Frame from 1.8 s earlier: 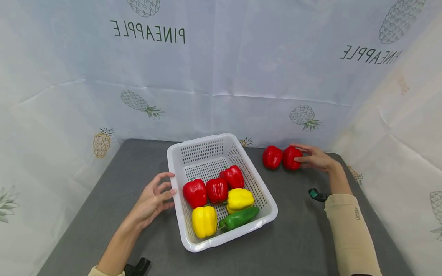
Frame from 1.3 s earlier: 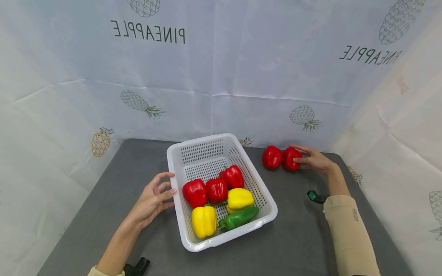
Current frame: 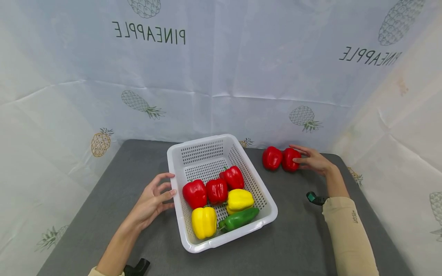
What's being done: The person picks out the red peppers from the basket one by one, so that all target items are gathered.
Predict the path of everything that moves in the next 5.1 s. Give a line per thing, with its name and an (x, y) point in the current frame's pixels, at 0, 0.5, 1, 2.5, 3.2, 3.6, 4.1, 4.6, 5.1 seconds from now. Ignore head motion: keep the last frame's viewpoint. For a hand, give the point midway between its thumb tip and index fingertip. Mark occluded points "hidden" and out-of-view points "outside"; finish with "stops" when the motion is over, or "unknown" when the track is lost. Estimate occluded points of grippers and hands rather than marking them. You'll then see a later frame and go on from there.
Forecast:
right hand: (292, 154) (294, 153) (296, 148) (279, 135) (261, 131) (249, 130) (229, 136) (209, 147) (194, 169)

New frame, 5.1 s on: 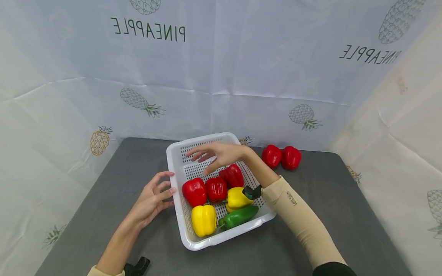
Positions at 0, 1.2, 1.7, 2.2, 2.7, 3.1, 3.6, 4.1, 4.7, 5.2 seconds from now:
red bell pepper: (195, 192) (195, 192) (194, 192) (195, 192) (194, 190) (193, 186) (196, 180) (201, 169) (213, 160) (225, 155)
right hand: (194, 167) (188, 188) (189, 189) (188, 190) (188, 187) (187, 183) (192, 175) (198, 164) (212, 154) (225, 149)

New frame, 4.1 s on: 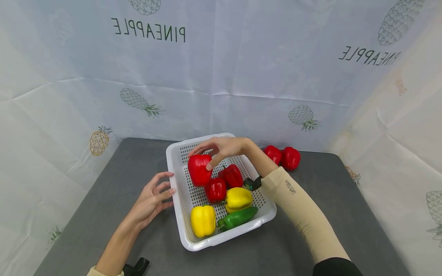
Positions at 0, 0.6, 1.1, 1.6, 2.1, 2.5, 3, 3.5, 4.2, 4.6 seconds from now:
red bell pepper: (200, 169) (212, 161) (224, 156) (240, 154) (258, 149) (272, 149) (291, 148) (305, 150) (314, 158) (314, 160)
right hand: (197, 164) (212, 155) (224, 150) (241, 148) (262, 144) (277, 143) (296, 144) (310, 145) (318, 152) (317, 154)

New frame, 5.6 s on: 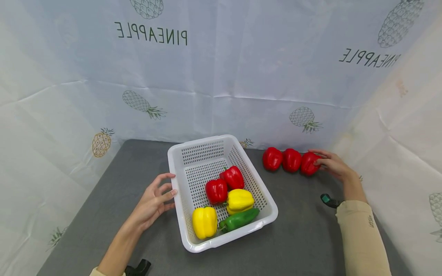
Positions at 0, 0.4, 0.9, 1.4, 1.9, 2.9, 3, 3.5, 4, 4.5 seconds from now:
right hand: (312, 156) (313, 156) (313, 156) (312, 156) (316, 152) (310, 140) (308, 140) (299, 137) (283, 137) (266, 139)

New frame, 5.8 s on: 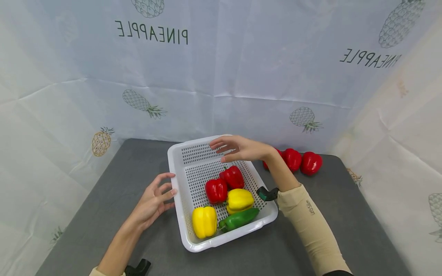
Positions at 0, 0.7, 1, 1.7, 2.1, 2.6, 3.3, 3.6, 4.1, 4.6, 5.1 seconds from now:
red bell pepper: (216, 191) (216, 191) (216, 191) (214, 194) (214, 195) (214, 196) (215, 196) (213, 194) (212, 188) (217, 176) (231, 166)
right hand: (215, 154) (205, 176) (205, 182) (207, 191) (206, 193) (205, 196) (205, 197) (204, 194) (205, 188) (213, 176) (228, 165)

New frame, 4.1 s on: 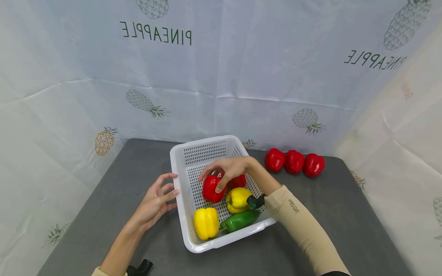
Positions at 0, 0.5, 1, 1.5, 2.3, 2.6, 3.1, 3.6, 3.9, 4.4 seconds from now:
red bell pepper: (214, 189) (219, 177) (233, 167) (249, 158) (274, 159) (278, 163) (281, 168) (281, 174) (280, 177) (278, 180)
right hand: (207, 188) (215, 176) (230, 166) (249, 154) (275, 155) (280, 159) (282, 164) (282, 171) (280, 174) (278, 177)

